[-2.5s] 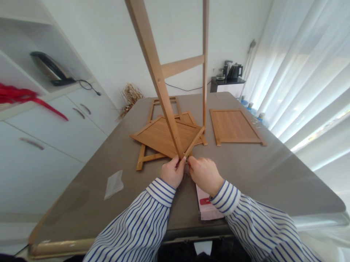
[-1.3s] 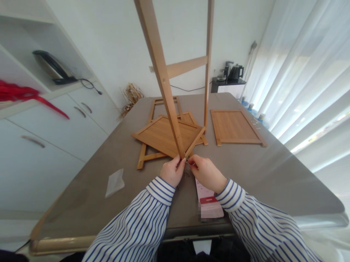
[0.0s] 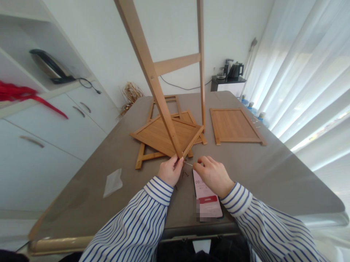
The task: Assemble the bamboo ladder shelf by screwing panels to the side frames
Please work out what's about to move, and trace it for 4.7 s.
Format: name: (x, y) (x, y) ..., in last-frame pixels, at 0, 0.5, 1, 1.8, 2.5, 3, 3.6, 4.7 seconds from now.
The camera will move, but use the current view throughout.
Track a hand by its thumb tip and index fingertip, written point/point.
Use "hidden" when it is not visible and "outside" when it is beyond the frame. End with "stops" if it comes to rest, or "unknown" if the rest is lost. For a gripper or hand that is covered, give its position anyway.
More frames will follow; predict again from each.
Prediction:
right hand: (197, 169)/(197, 170) (195, 165)/(192, 167) (194, 174)/(192, 172) (198, 165)/(193, 164) (196, 169)/(195, 170) (194, 167)/(194, 169) (196, 172)/(191, 168) (194, 175)/(195, 177)

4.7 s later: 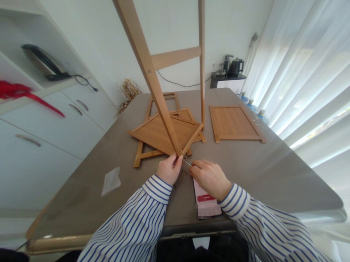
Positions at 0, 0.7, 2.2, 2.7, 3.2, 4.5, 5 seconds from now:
bamboo ladder side frame: (176, 57) (176, 57) (169, 59) (176, 57) (173, 57) (171, 62) (174, 63)
silver hex key: (188, 164) (188, 164) (188, 164) (189, 164) (184, 166) (173, 175) (170, 178)
left hand: (182, 158)/(181, 154) (182, 159)/(181, 154) (182, 159)/(181, 156) (182, 160)/(182, 157) (178, 161)/(177, 160) (169, 169)/(170, 167) (167, 172)/(169, 169)
right hand: (193, 173)/(194, 175) (193, 168)/(193, 173) (196, 169)/(196, 172) (194, 166)/(196, 171) (188, 170)/(190, 170) (178, 189)/(175, 177) (176, 185)/(176, 188)

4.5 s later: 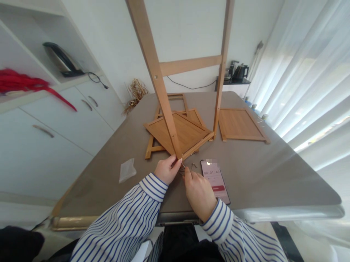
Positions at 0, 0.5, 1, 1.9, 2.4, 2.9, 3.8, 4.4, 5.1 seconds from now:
right hand: (189, 179)/(186, 168) (188, 174)/(187, 178) (191, 172)/(185, 168) (189, 178)/(187, 178) (187, 174)/(187, 178) (187, 175)/(185, 177) (185, 173)/(186, 176) (185, 171)/(183, 176) (185, 171)/(182, 173)

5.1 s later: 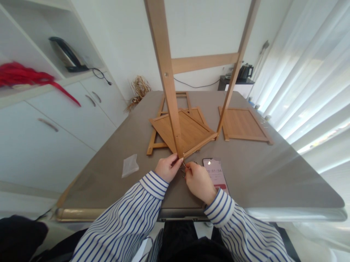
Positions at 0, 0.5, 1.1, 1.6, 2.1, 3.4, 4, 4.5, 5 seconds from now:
bamboo ladder side frame: (204, 63) (204, 62) (204, 62) (205, 63) (204, 63) (204, 70) (197, 65) (179, 44) (164, 46)
bamboo shelf panel: (183, 132) (183, 132) (183, 131) (183, 132) (183, 131) (184, 132) (186, 130) (190, 125) (197, 120)
silver hex key: (185, 166) (185, 166) (185, 166) (185, 165) (185, 166) (189, 177) stops
left hand: (182, 160)/(184, 157) (182, 161)/(184, 158) (182, 160)/(184, 158) (182, 161)/(184, 156) (182, 160)/(183, 157) (180, 161)/(183, 157) (173, 158)/(176, 152) (168, 148)/(170, 143) (171, 140)/(167, 133)
right hand: (188, 169)/(184, 170) (187, 171)/(188, 172) (188, 169)/(187, 172) (187, 167)/(187, 171) (189, 171)/(188, 174) (214, 127)/(215, 130) (208, 131)/(209, 134) (213, 129)/(212, 130) (217, 129)/(218, 129)

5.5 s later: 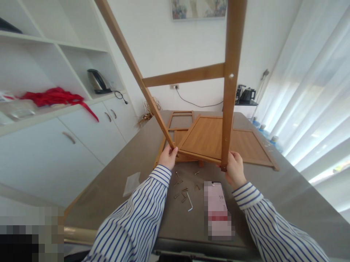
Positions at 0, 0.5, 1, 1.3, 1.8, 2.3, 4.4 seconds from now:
bamboo ladder side frame: (185, 76) (173, 89) (173, 89) (128, 101) (120, 118) (132, 124) (169, 92)
bamboo shelf panel: (206, 138) (217, 138) (217, 138) (218, 131) (218, 131) (220, 131) (221, 137)
left hand: (177, 149)/(175, 144) (184, 147)/(180, 142) (182, 137)/(167, 130) (157, 143)/(124, 122) (174, 148)/(129, 126) (171, 151)/(128, 127) (211, 152)/(209, 144)
right hand: (226, 151)/(227, 153) (229, 151)/(231, 153) (228, 152)/(229, 154) (226, 151)/(227, 153) (221, 156)/(223, 157) (219, 156)/(218, 152) (218, 157)/(216, 155)

